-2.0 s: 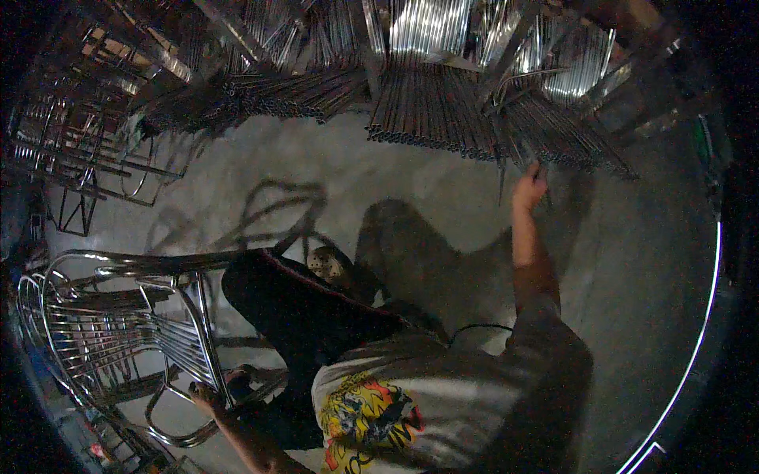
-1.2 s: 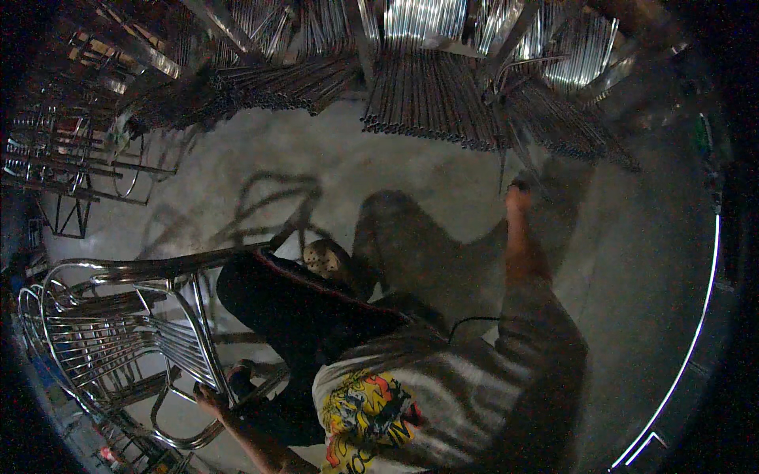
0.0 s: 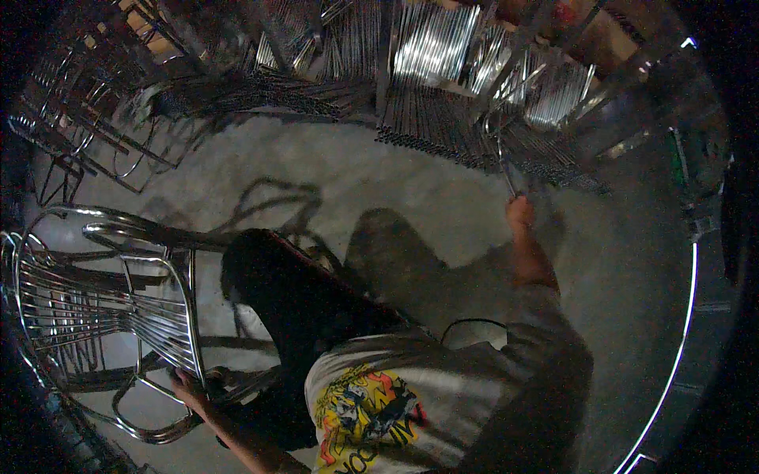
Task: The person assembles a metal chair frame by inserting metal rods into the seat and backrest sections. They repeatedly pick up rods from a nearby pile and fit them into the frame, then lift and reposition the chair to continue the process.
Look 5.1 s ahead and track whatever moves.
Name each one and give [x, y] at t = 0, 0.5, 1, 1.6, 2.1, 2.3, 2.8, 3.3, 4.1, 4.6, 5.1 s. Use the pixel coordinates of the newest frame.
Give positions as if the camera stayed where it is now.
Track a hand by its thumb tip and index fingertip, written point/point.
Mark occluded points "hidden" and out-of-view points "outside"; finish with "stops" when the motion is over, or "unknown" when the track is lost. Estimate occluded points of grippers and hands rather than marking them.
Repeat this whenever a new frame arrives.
chrome armchair frame: [125, 314] [134, 310] [130, 323] [127, 317] [127, 317] [127, 317] [127, 317] [127, 317] [137, 320] stops
bent chrome rod: [498, 142] [486, 172] [325, 251] [119, 299] [94, 332] [126, 317] [123, 292] [125, 293] [133, 280] [136, 273] [134, 282]
left hand: [176, 367]/[176, 367] [185, 353]/[181, 357] [181, 359]/[164, 358] [126, 325]/[118, 325] [46, 297]/[60, 296] [95, 276]/[111, 278] [104, 261]/[121, 263] [122, 295]/[125, 300] [209, 342]/[191, 342] stops
right hand: [510, 196]/[516, 199] [502, 263]/[505, 265] [427, 312]/[431, 304] [304, 246]/[286, 229] [188, 259]/[186, 238] [206, 300]/[214, 306] [176, 283]/[182, 292] [180, 284]/[188, 281] [177, 272]/[184, 258] [184, 273]/[191, 253] [181, 278]/[187, 261]

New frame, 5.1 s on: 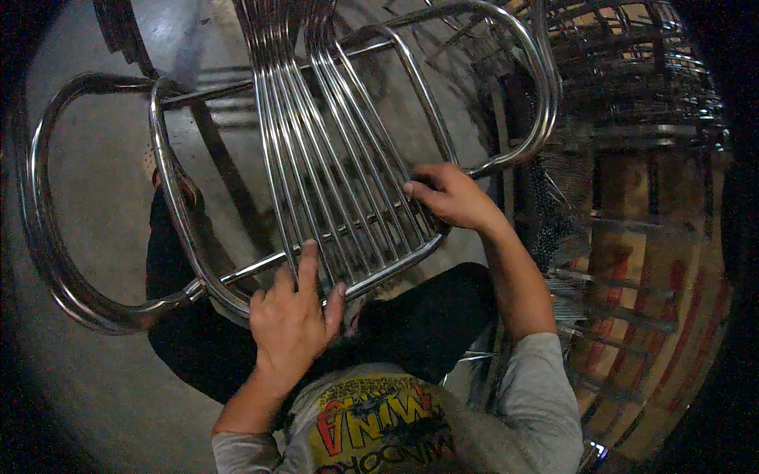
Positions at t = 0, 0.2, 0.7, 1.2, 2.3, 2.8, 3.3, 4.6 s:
chrome armchair frame: [302, 95] [308, 97] [335, 93] [304, 61] [315, 70] [313, 76] stops
bent chrome rod: hidden hidden [479, 352] [450, 340] hidden [546, 328] [456, 362] [223, 112]
left hand: [337, 288]/[308, 242] [331, 287]/[304, 242] [292, 250]/[267, 213] [251, 219]/[227, 183] [296, 245]/[280, 213] [443, 284]/[414, 249] [413, 154]/[417, 178] outside
right hand: [408, 192]/[416, 183] [405, 197]/[415, 179] [456, 340]/[452, 338] [438, 334]/[437, 334] [387, 300]/[385, 302] [575, 348]/[567, 346] [550, 363]/[544, 344] [373, 270]/[348, 250]

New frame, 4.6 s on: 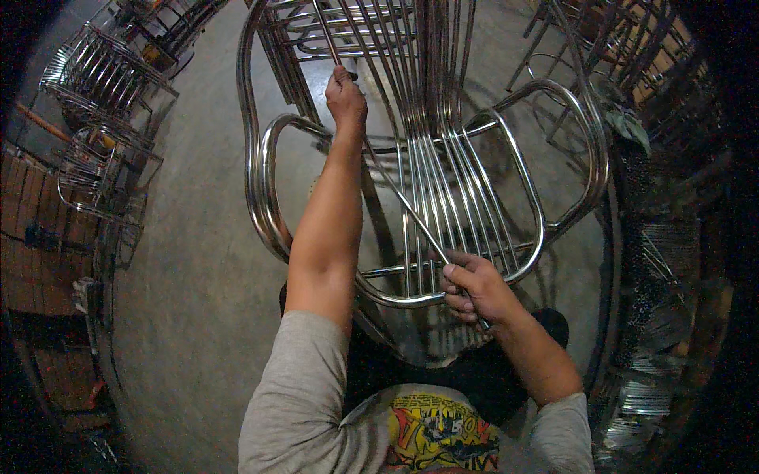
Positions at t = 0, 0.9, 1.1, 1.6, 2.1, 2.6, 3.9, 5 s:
chrome armchair frame: [432, 145] [428, 158] [429, 153] [426, 153] [424, 154] [405, 126] [392, 102] [420, 136]
bent chrome rod: [369, 154] [368, 160] [377, 157] [388, 153] [386, 153] hidden hidden hidden
left hand: [338, 67]/[352, 80] [384, 213]/[378, 227] [383, 205]/[377, 216] [386, 199]/[377, 209] [385, 221]/[376, 225] [364, 194]/[356, 186] [354, 188]/[348, 168] [395, 226]/[384, 205]
right hand: [444, 268]/[435, 259] [417, 298]/[411, 297] [402, 283]/[389, 287] [402, 284]/[390, 287] [402, 294]/[391, 291] [543, 376]/[542, 355] outside unknown

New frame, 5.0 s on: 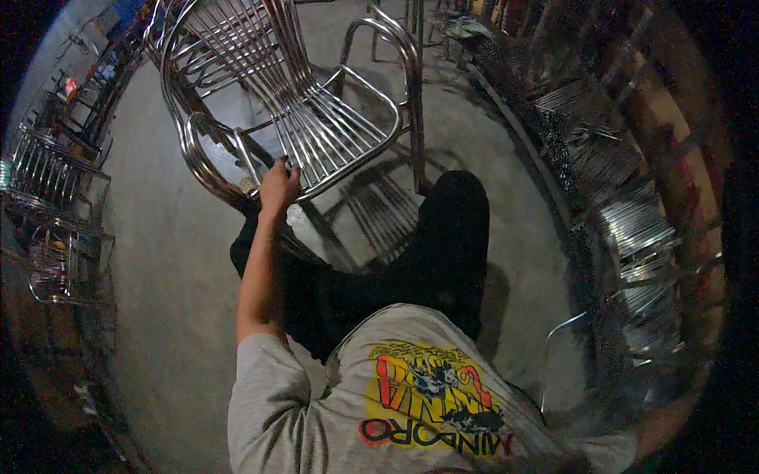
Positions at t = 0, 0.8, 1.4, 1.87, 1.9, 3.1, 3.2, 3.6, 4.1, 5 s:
bent chrome rod: hidden [381, 116] [328, 130] [329, 87] [330, 86] [338, 71] [338, 72] [339, 76] [339, 75] hidden
left hand: [296, 166]/[284, 158] [322, 74]/[355, 71] [307, 84]/[320, 92] [321, 55]/[327, 63] [321, 53]/[326, 61] [330, 179]/[307, 165] [331, 179]/[307, 164] [333, 181]/[310, 165] [331, 172]/[309, 158] [290, 168]/[278, 161]
right hand: [671, 301]/[676, 296] [704, 114]/[685, 123] [456, 150]/[457, 164] [422, 113]/[425, 132] [421, 110]/[423, 129] [383, 113]/[391, 115] [386, 111]/[395, 113] [389, 110]/[397, 113] [391, 121]/[402, 115] [624, 377]/[624, 384]

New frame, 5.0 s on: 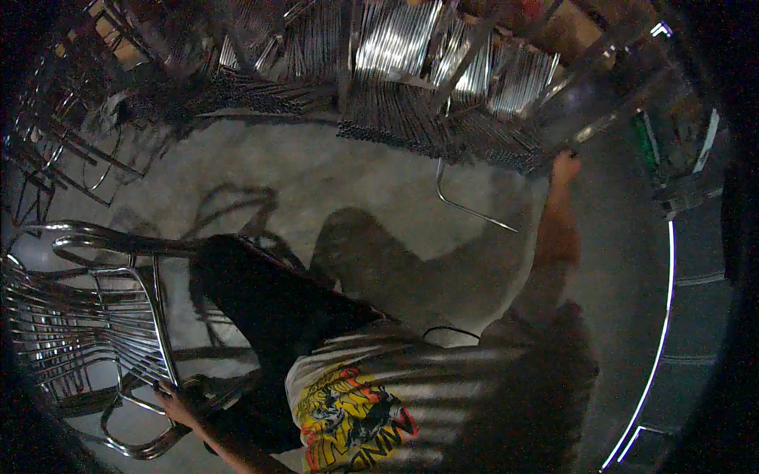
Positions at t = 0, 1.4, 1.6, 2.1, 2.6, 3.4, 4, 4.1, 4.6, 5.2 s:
chrome armchair frame: [104, 326] [105, 328] [110, 344] [111, 311] stops
bent chrome rod: hidden hidden hidden hidden [116, 400] [125, 366] [107, 378] [110, 379] [103, 371] [108, 361]
left hand: [163, 382]/[155, 382] [161, 373]/[154, 373] [165, 372]/[152, 376] [94, 385]/[86, 336] [93, 375]/[97, 367] [92, 374]/[97, 366] [87, 371]/[91, 365] [89, 371]/[93, 366] [143, 366]/[158, 366] [143, 365]/[151, 361]
right hand: [559, 152]/[565, 155] [619, 28]/[627, 14] [604, 38]/outside unknown

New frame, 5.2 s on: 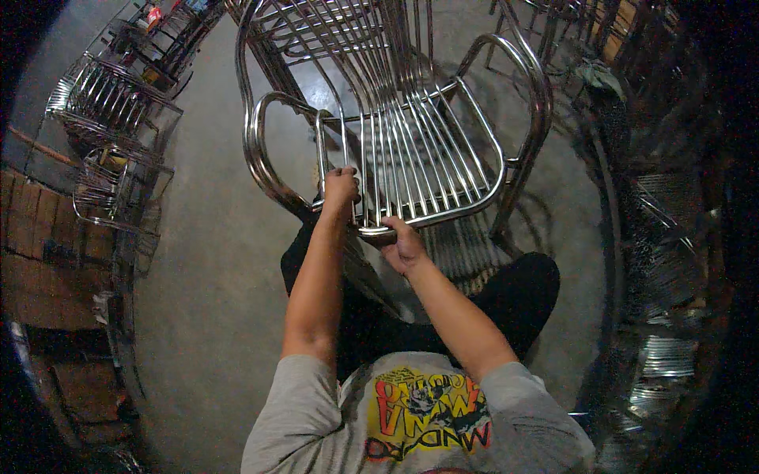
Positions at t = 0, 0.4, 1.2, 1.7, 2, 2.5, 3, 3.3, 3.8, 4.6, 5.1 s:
chrome armchair frame: [397, 113] [396, 115] [393, 110] [395, 107] [397, 105] [398, 107] [392, 115] [407, 115] [379, 110] [51, 173] [36, 167]
bent chrome rod: [343, 118] [348, 118] [357, 110] [364, 104] [357, 108] [353, 118] hidden hidden hidden hidden hidden
left hand: [350, 165]/[356, 173] [352, 177]/[347, 178] [360, 170]/[355, 177] [363, 171]/[355, 167] [359, 183]/[349, 175] [293, 210]/[269, 186] [263, 138]/[279, 149] [264, 166]/[281, 174] [196, 195]/[208, 212] unknown
right hand: [384, 217]/[373, 217] [383, 224]/[370, 224] [391, 229]/[377, 233] [392, 233]/[376, 237] [394, 234]/[386, 227] [364, 308]/[368, 286] [542, 81]/[552, 71] [567, 60]/[562, 68] [586, 81]/[582, 86] [96, 14]/[98, 22] [76, 61]/[79, 66]

